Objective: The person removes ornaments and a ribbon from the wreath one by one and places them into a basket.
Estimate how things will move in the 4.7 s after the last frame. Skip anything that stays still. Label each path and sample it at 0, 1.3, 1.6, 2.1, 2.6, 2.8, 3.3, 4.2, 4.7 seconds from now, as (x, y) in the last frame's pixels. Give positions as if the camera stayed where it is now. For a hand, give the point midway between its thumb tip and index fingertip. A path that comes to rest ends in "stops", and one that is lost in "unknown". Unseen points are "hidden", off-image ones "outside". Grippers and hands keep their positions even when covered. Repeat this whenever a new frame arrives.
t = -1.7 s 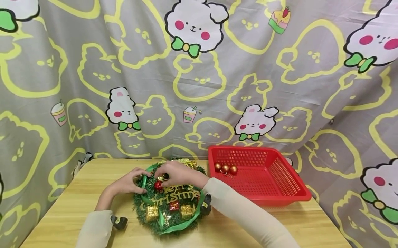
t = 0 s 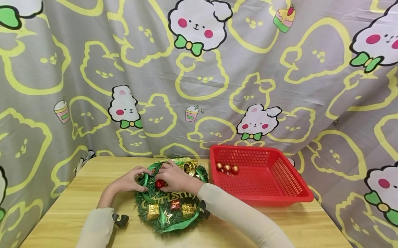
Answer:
red ball ornament: (159, 184) (163, 183) (167, 176) (182, 163) (207, 149) (216, 146) (230, 146) (249, 151) (250, 157)
right hand: (156, 187) (161, 185) (165, 178) (181, 165) (206, 151) (216, 149) (231, 148) (247, 158) (247, 162)

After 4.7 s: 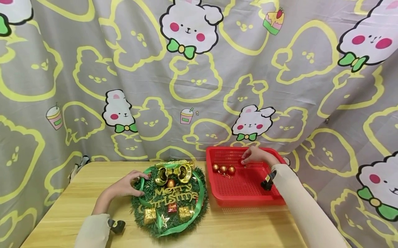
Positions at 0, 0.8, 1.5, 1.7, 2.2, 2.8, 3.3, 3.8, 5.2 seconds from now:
red ball ornament: (245, 157) (243, 163) (241, 164) (241, 165) (240, 165) (239, 166) (239, 167) stops
right hand: (243, 163) (241, 168) (241, 169) (241, 170) (240, 171) (239, 170) (240, 170) (241, 170) (231, 159)

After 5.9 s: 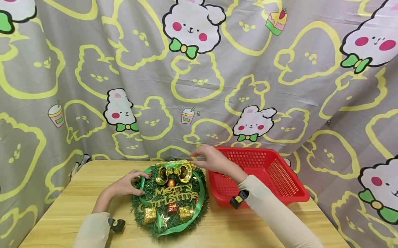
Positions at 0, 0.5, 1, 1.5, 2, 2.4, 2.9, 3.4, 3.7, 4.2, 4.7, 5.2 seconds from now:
right hand: (191, 161) (171, 184) (169, 186) (167, 186) (169, 185) (169, 185) (170, 185) (169, 186) (169, 186) (171, 183) (174, 182) (177, 179)

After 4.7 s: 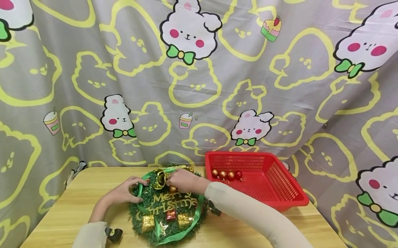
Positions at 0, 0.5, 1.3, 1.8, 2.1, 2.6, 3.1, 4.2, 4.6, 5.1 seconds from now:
gold ball ornament: (173, 189) (172, 186) (172, 187) (176, 186) (180, 194) (186, 190) (187, 190) (182, 185) (187, 177) (206, 163)
right hand: (172, 187) (175, 185) (172, 188) (175, 188) (179, 189) (181, 190) (186, 193) (183, 188) (186, 180) (207, 166)

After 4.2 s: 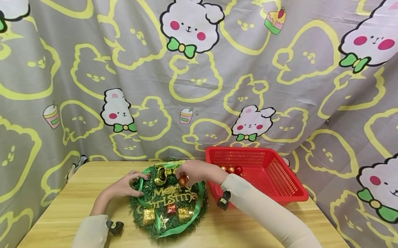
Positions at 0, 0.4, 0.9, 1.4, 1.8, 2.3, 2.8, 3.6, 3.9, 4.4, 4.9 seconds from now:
gold ball ornament: (183, 180) (188, 173) (207, 159) (224, 155) (226, 157) (230, 159) (230, 167) (221, 170) (220, 172) stops
right hand: (183, 184) (187, 176) (207, 162) (224, 158) (227, 158) (230, 161) (231, 168) (221, 173) (220, 175) stops

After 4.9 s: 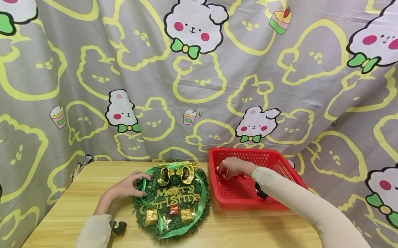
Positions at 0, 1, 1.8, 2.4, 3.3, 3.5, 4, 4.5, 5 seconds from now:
right hand: (224, 178) (223, 179) (224, 179) (221, 177) (214, 167) (207, 164) (193, 159) (183, 160) (177, 163)

